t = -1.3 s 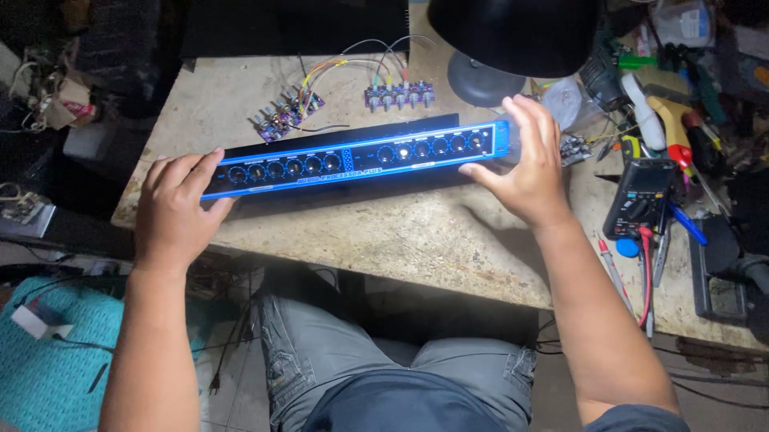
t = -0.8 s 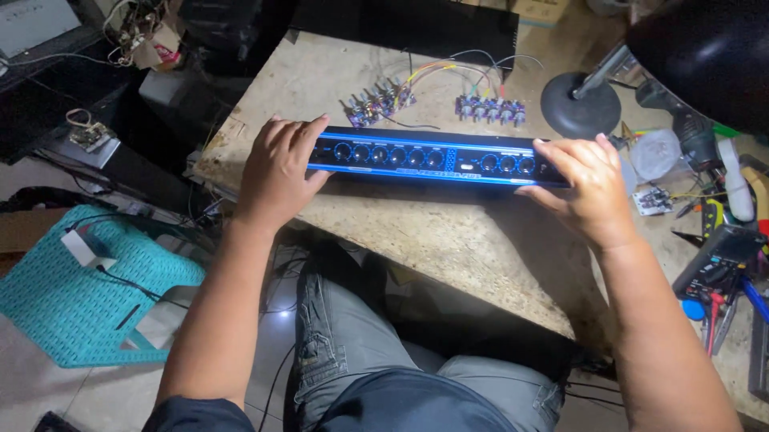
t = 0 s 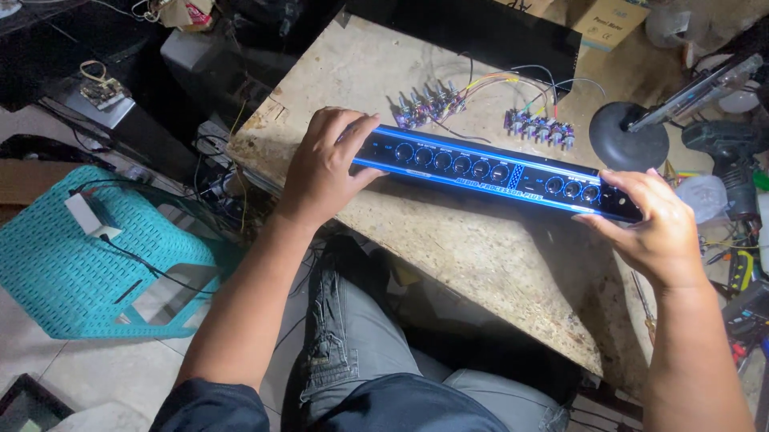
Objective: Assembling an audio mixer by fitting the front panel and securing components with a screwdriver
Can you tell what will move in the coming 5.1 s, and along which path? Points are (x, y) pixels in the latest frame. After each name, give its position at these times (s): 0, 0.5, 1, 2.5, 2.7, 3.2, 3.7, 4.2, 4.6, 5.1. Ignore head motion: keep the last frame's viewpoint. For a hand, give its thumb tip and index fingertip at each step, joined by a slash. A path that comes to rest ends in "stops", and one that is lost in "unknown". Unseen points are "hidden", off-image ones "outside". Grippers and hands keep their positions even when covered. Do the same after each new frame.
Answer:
black mixer chassis with blue front panel: (481, 169) (482, 169) (483, 167) (499, 169) (503, 169) (522, 173) (521, 172) (516, 172) stops
left hand: (382, 169)/(378, 117) (381, 175)/(374, 125) (384, 177)/(373, 121) (412, 176)/(428, 130) (420, 168)/(431, 128) (423, 166)/(435, 130) (422, 166)/(436, 130) (423, 168)/(436, 131) (428, 167)/(437, 130) (415, 171)/(433, 129)
right hand: (582, 221)/(604, 177) (580, 219)/(602, 175) (582, 215)/(603, 171) (587, 211)/(614, 170) (615, 219)/(659, 172) (634, 216)/(671, 183) (635, 215)/(669, 181) (628, 218)/(668, 184) (624, 222)/(662, 183) (626, 218)/(661, 183)

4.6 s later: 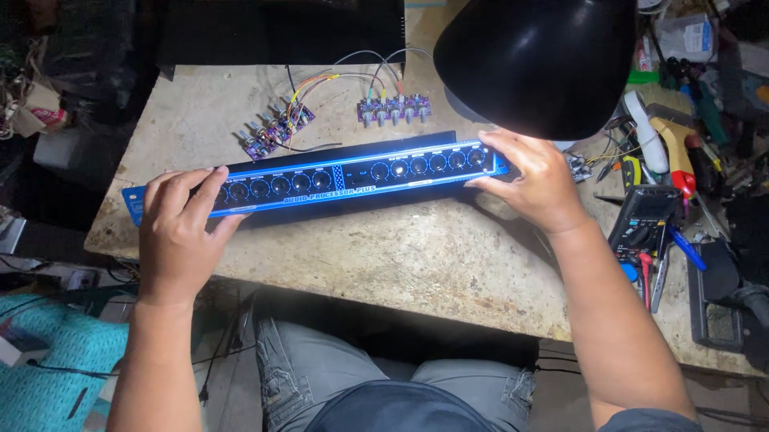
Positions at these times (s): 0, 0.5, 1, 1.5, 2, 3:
black mixer chassis with blue front panel: (332, 179) (331, 180) (332, 190) (331, 189) (329, 197) (339, 222)
left hand: (246, 206)/(225, 172) (243, 212)/(224, 171) (245, 216)/(226, 182) (244, 217)/(226, 183) (246, 220)/(227, 193) (292, 265)/(263, 226)
right hand: (470, 184)/(482, 136) (469, 180)/(477, 138) (470, 184)/(476, 148) (471, 184)/(476, 148) (409, 182)/(407, 170) (372, 224)/(370, 213)

